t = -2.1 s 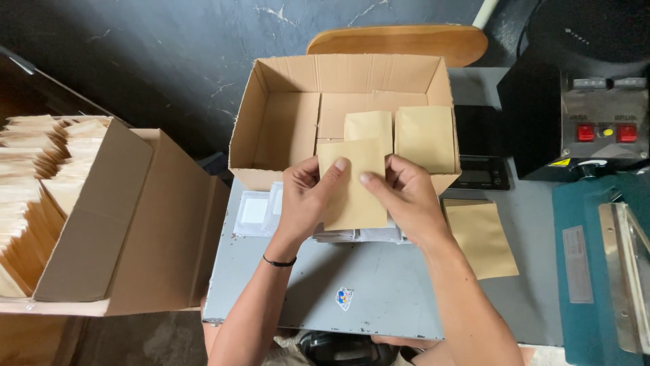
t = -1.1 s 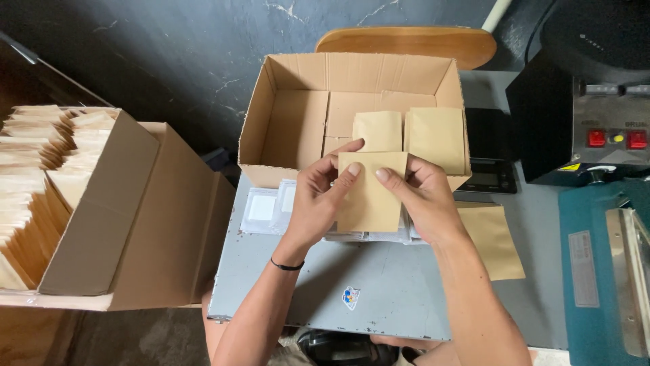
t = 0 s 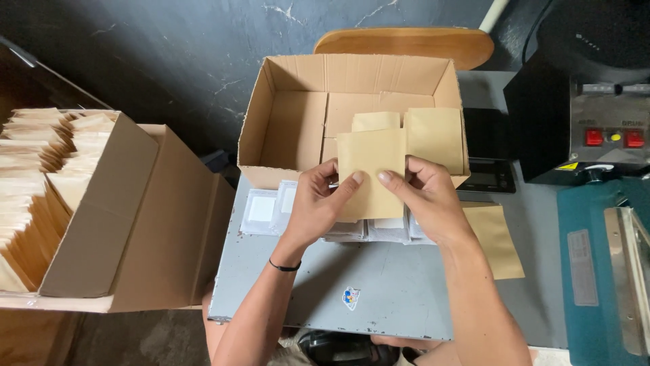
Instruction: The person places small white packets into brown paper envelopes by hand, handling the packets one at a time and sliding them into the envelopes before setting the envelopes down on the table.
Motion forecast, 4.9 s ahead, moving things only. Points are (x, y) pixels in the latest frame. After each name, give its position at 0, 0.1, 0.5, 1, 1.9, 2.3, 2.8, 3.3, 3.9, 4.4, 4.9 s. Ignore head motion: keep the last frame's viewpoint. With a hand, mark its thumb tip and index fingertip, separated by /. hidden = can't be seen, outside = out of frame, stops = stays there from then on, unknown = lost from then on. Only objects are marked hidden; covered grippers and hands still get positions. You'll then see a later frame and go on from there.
brown paper envelope: (371, 174) (372, 175) (371, 168) (364, 128) (378, 142) stops
left hand: (363, 175)/(360, 184) (357, 171)/(354, 182) (356, 172)/(352, 182) (354, 126)/(343, 128) (361, 136)/(349, 151) (361, 137)/(351, 151) (362, 138)/(353, 149) (375, 124)/(360, 138) (442, 250)/(430, 262) (489, 283)/(498, 259) (483, 288)/(483, 260)
right hand: (383, 174)/(387, 185) (387, 174)/(391, 185) (389, 170)/(398, 185) (469, 137)/(467, 145) (461, 138)/(459, 147) (463, 137)/(461, 146) (462, 137)/(461, 147) (454, 142)/(452, 162) (482, 208)/(483, 206) (499, 251)/(533, 241) (495, 253)/(532, 240)

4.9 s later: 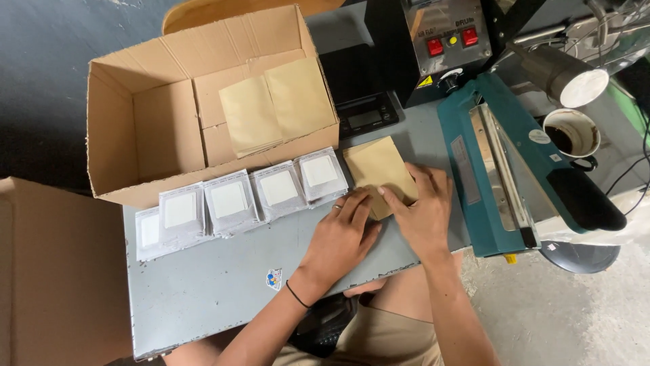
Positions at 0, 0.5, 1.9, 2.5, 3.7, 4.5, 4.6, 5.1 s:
brown paper envelope: (381, 176) (377, 175) (231, 178) (178, 138) (161, 131) (174, 120) (175, 121) (176, 127)
left hand: (378, 225)/(371, 199) (386, 219)/(371, 200) (234, 154)/(226, 164) (158, 127)/(156, 136) (217, 160)/(211, 141) (211, 162)/(205, 144) (212, 162)/(205, 144) (223, 166)/(213, 143)
right hand: (380, 188)/(406, 165) (399, 182)/(402, 175) (282, 142)/(284, 149) (241, 121)/(247, 128) (212, 156)/(211, 159) (238, 157)/(237, 148) (238, 155)/(236, 151) (230, 151)/(231, 156)

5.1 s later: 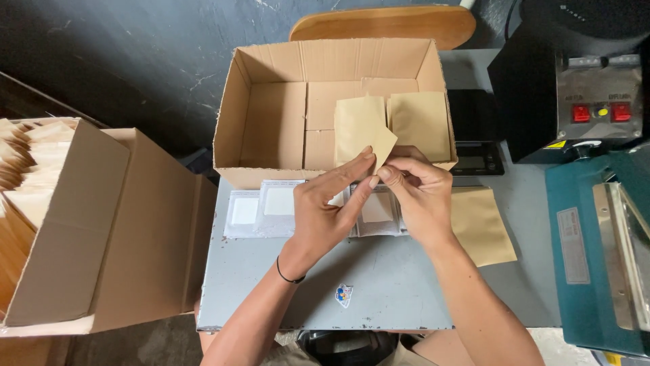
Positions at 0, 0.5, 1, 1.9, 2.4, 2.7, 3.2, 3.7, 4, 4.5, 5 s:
brown paper envelope: (378, 139) (377, 140) (377, 140) (346, 153) (346, 152) (346, 153) (346, 153) (347, 152) (346, 152) (342, 142) (357, 164)
left hand: (376, 181)/(376, 157) (375, 179)/(375, 155) (370, 176)/(374, 156) (362, 170)/(367, 164) (363, 174)/(367, 167) (366, 176)/(368, 168) (365, 175)/(366, 167) (362, 172)/(366, 167) (360, 172)/(366, 167) (360, 173)/(367, 164) (353, 164)/(334, 131)
right hand: (377, 167)/(374, 171) (380, 168)/(377, 173) (380, 166)/(378, 166) (373, 175)/(369, 162) (376, 174)/(372, 163) (378, 173)/(374, 162) (376, 173)/(372, 162) (375, 173)/(371, 163) (375, 175)/(370, 162) (379, 172)/(377, 160) (393, 171)/(393, 170)

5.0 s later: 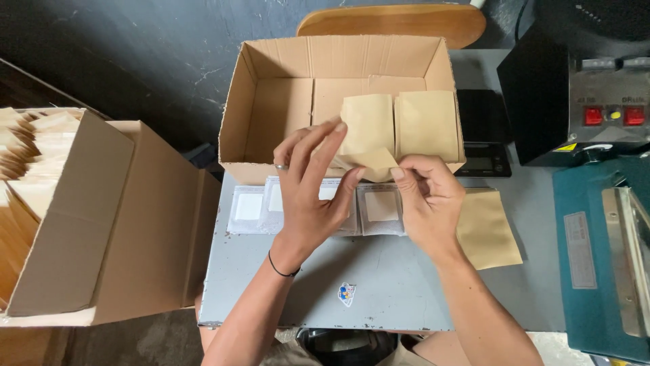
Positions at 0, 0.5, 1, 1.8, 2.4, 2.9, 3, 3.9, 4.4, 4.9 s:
brown paper envelope: (367, 162) (388, 159) (378, 138) (375, 146) (385, 134) stops
left hand: (363, 161)/(346, 127) (365, 175)/(376, 180) (374, 178)/(376, 170) (377, 176)/(372, 157) (376, 174)/(379, 153) (376, 176)/(385, 156) stops
right hand: (402, 169)/(402, 168) (394, 166)/(412, 163) (379, 174)/(374, 168) (382, 175)/(382, 165) (384, 174)/(384, 162) (388, 168)/(385, 164) (388, 168)/(385, 164) (389, 168)/(388, 161) (391, 167)/(386, 163) (391, 168)/(386, 167)

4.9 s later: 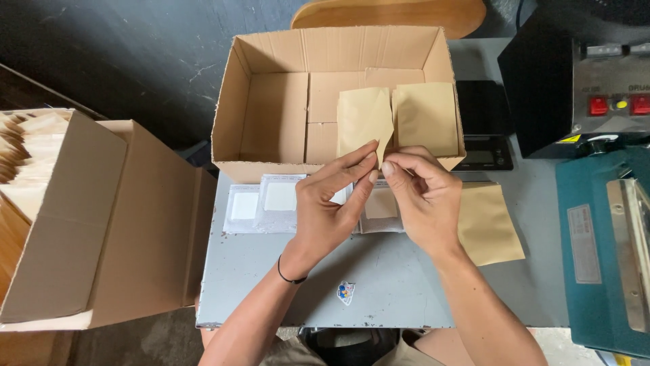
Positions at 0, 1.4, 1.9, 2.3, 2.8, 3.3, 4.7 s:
brown paper envelope: (383, 131) (369, 142) (353, 155) (353, 155) (351, 154) (351, 154) (349, 136)
left hand: (375, 176)/(378, 155) (374, 174)/(375, 161) (373, 180)/(375, 172) (372, 178)/(376, 174) (373, 180)/(377, 174) (374, 178)/(376, 173) (372, 173)/(372, 155)
right hand: (387, 164)/(382, 163) (379, 168)/(378, 147) (380, 175)/(376, 158) (381, 177)/(374, 162) (381, 176)/(374, 162) (380, 177)/(373, 166) (382, 171)/(380, 154)

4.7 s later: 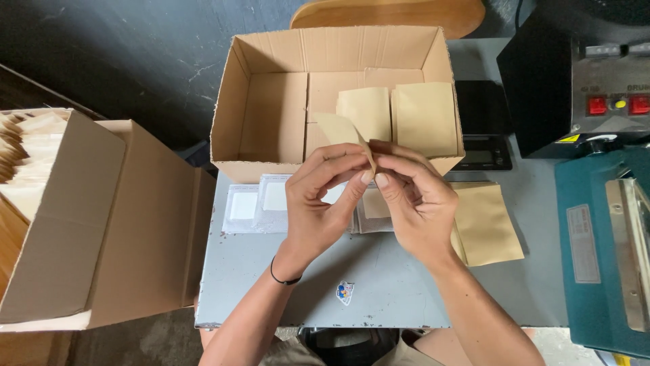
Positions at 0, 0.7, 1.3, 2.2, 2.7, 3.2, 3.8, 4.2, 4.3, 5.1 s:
brown paper envelope: (347, 136) (367, 140) (371, 140) (376, 137) (370, 136) (371, 136) (360, 133) (345, 139) stops
left hand: (370, 173)/(370, 155) (372, 178)/(379, 160) (372, 177)/(378, 156) (378, 184)/(377, 161) (373, 179)/(374, 166) (377, 179)/(374, 165) (366, 176)/(362, 147) (341, 170)/(317, 117) (336, 169)/(328, 123) (334, 164)/(336, 152)
right hand: (380, 171)/(378, 155) (384, 168)/(379, 169) (384, 173)/(380, 167) (387, 169)/(384, 166) (381, 171)/(383, 161) (381, 171)/(383, 161) (373, 173)/(368, 163) (359, 182)/(352, 168) (357, 182)/(352, 169) (370, 173)/(351, 169)

